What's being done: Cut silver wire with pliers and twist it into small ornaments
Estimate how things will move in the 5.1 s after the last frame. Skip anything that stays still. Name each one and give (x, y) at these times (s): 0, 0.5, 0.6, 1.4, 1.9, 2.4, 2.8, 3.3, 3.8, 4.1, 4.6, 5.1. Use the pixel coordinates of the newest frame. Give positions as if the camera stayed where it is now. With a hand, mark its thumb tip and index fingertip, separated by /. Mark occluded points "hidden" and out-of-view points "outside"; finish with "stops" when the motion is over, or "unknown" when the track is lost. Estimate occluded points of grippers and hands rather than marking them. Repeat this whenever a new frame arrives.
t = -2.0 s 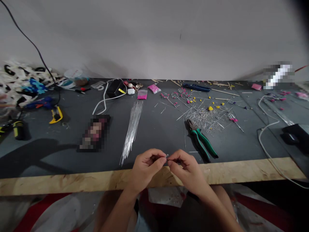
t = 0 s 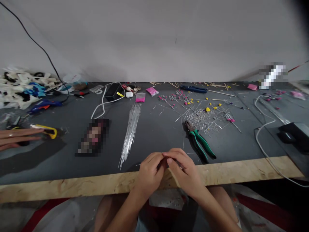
thin silver wire: (166, 157) (164, 155) (164, 155) (168, 159) (164, 161) (163, 158) (166, 163) (170, 166) (165, 162) (165, 162) (164, 161) (169, 168)
left hand: (164, 160)/(169, 159) (161, 155)/(163, 156) (160, 154)/(163, 156) (167, 168)/(169, 173) (162, 162)/(166, 162) (158, 158)/(160, 160) (161, 164)/(162, 170) (168, 175)/(170, 180) (161, 165)/(165, 166) (160, 162)/(163, 163) (160, 161)/(162, 164) (164, 169)/(165, 175)
right hand: (169, 160)/(163, 157) (165, 163)/(163, 152) (166, 161)/(162, 156) (169, 157)/(166, 158) (168, 159)/(166, 163) (169, 162)/(168, 167) (169, 162)/(167, 162) (169, 164)/(166, 159) (168, 167)/(168, 166) (168, 165)/(168, 166) (170, 163)/(167, 163) (168, 164)/(169, 169)

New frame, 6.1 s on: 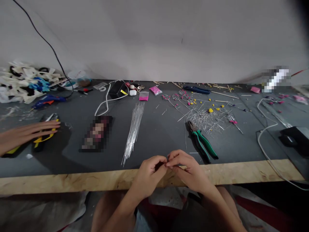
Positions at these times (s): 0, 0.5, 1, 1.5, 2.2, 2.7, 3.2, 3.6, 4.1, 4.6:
left hand: (166, 164)/(169, 169) (163, 163)/(168, 163) (166, 161)/(169, 160) (167, 162)/(170, 159) (166, 164)/(170, 167) (167, 163)/(168, 171) (166, 164)/(167, 174) (166, 166)/(164, 177) (168, 167)/(170, 174) (166, 164)/(169, 162)
right hand: (172, 166)/(167, 167) (170, 162)/(169, 160) (171, 159)/(171, 159) (172, 157)/(172, 161) (172, 161)/(171, 163) (172, 161)/(169, 163) (172, 163)/(169, 165) (173, 167)/(167, 169) (173, 166)/(169, 169) (175, 159)/(173, 158)

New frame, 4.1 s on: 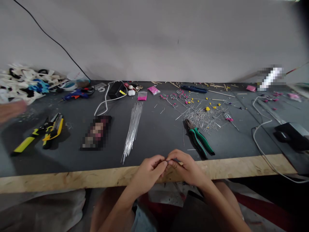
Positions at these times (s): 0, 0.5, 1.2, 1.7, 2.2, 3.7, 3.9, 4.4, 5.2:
thin silver wire: (167, 161) (168, 154) (171, 155) (170, 155) (168, 155) (168, 155) (167, 155) (167, 165) (169, 154)
left hand: (166, 162)/(167, 169) (164, 159)/(166, 157) (168, 161)/(172, 159) (168, 160)/(170, 159) (166, 159)/(167, 160) (164, 158)/(167, 155) (164, 158)/(166, 157) (167, 167)/(163, 172) (167, 159)/(168, 160)
right hand: (171, 161)/(167, 164) (172, 154)/(170, 154) (173, 155)/(171, 159) (172, 155)/(169, 156) (171, 155)/(167, 156) (170, 157)/(169, 156) (170, 157)/(167, 157) (173, 165)/(168, 170) (172, 155)/(168, 154)

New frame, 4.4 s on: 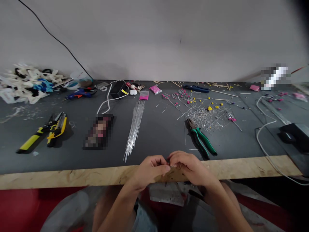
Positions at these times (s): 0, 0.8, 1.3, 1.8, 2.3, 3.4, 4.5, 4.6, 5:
thin silver wire: (169, 165) (171, 154) (170, 156) (167, 158) (168, 154) stops
left hand: (169, 166)/(165, 171) (169, 158)/(169, 159) (168, 158)/(168, 162) (166, 158)/(166, 162) (164, 157)/(166, 158) (164, 159)/(166, 158) (167, 156)/(167, 161) (166, 157)/(166, 160) (165, 159)/(167, 158)
right hand: (175, 164)/(170, 169) (174, 155)/(170, 153) (175, 155)/(168, 156) (170, 157)/(168, 160) (169, 155)/(167, 154) (170, 155)/(168, 156) (172, 154)/(167, 158) (171, 154)/(167, 156) (169, 155)/(170, 154)

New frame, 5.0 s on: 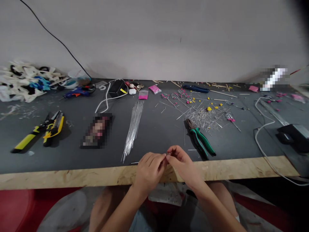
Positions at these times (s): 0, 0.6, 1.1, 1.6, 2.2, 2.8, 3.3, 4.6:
thin silver wire: (167, 155) (166, 154) (164, 159) (167, 164) (168, 155) (170, 156) (169, 157) (172, 159)
left hand: (163, 159)/(166, 159) (162, 157)/(165, 157) (162, 157)/(162, 162) (164, 166)/(163, 171) (163, 161)/(168, 158) (167, 161)/(170, 160) (167, 161)/(168, 162) (171, 160)/(168, 167)
right hand: (168, 156)/(168, 154) (168, 157)/(165, 156) (168, 159)/(164, 160) (170, 163)/(166, 165) (170, 154)/(168, 157) (172, 155)/(169, 156) (172, 155)/(168, 156) (174, 157)/(172, 160)

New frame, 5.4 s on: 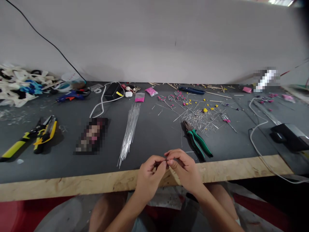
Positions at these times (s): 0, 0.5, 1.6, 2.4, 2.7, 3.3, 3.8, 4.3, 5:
thin silver wire: (167, 160) (168, 162) (161, 152) (157, 147) (158, 146) (157, 148) (157, 149) (157, 148) (155, 151)
green-handled pliers: (194, 135) (194, 135) (194, 135) (193, 152) (185, 167) (181, 168) stops
left hand: (164, 162)/(167, 165) (163, 161)/(167, 161) (163, 153)/(163, 152) (156, 147)/(155, 146) (159, 146)/(158, 146) (164, 147)/(164, 147) (163, 147)/(163, 147) (164, 148)/(163, 146) (161, 150)/(162, 148)
right hand: (169, 161)/(167, 161) (179, 151)/(177, 154) (187, 147)/(187, 142) (194, 160)/(191, 158) (191, 185)/(181, 172) (187, 188)/(174, 167) (184, 186)/(175, 176) (184, 187)/(178, 178) (185, 192)/(184, 184)

